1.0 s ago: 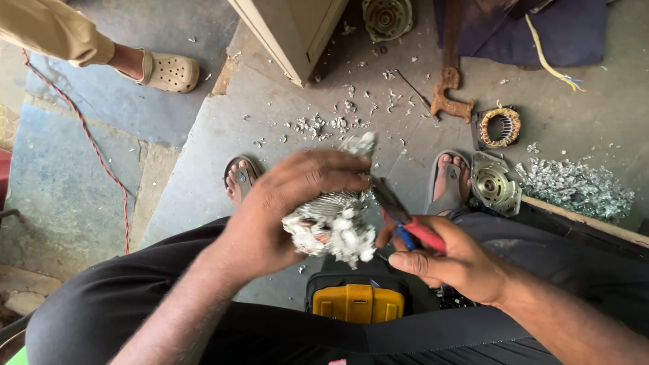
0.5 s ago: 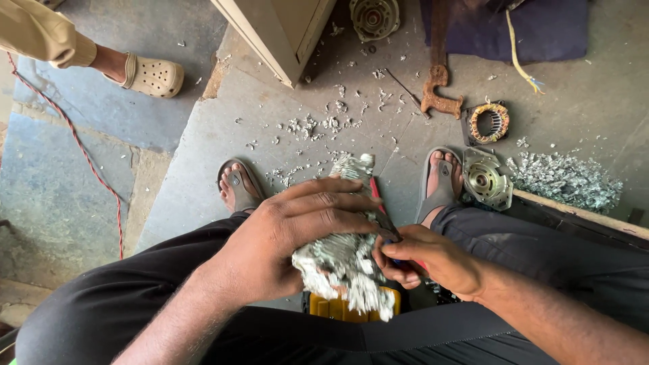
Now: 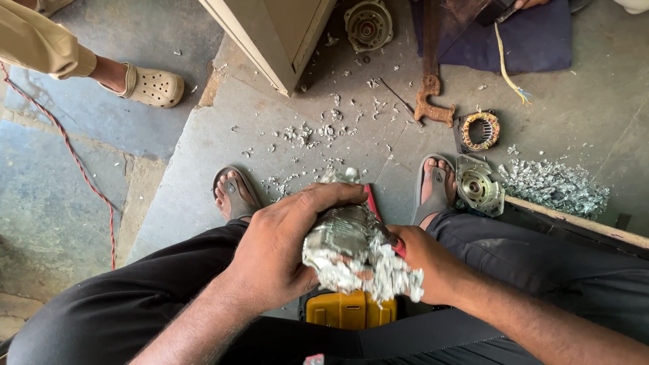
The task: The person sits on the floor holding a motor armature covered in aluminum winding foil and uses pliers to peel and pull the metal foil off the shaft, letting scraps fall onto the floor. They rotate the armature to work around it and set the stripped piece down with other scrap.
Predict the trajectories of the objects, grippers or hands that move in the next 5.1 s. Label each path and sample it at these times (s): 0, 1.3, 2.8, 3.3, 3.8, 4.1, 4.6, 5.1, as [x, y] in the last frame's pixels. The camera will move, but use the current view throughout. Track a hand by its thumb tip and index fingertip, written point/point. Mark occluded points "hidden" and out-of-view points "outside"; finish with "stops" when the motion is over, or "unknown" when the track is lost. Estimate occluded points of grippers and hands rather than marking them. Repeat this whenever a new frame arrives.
foil-covered motor armature: [350, 243] [330, 212] [336, 216] [341, 215] [342, 218] [341, 220] stops
red and blue handled pliers: [393, 241] [432, 184] [414, 190] [412, 190] [409, 193] stops
left hand: [355, 259]/[353, 188] [361, 235]/[310, 201] [358, 245]/[309, 216] [359, 246]/[313, 218] [359, 250]/[316, 217] [358, 252]/[314, 221] [356, 254]/[316, 221] [357, 257]/[315, 227]
right hand: [378, 280]/[368, 248] [426, 185]/[422, 173] [406, 201]/[406, 169] [405, 202]/[399, 176] [403, 207]/[398, 179] stops

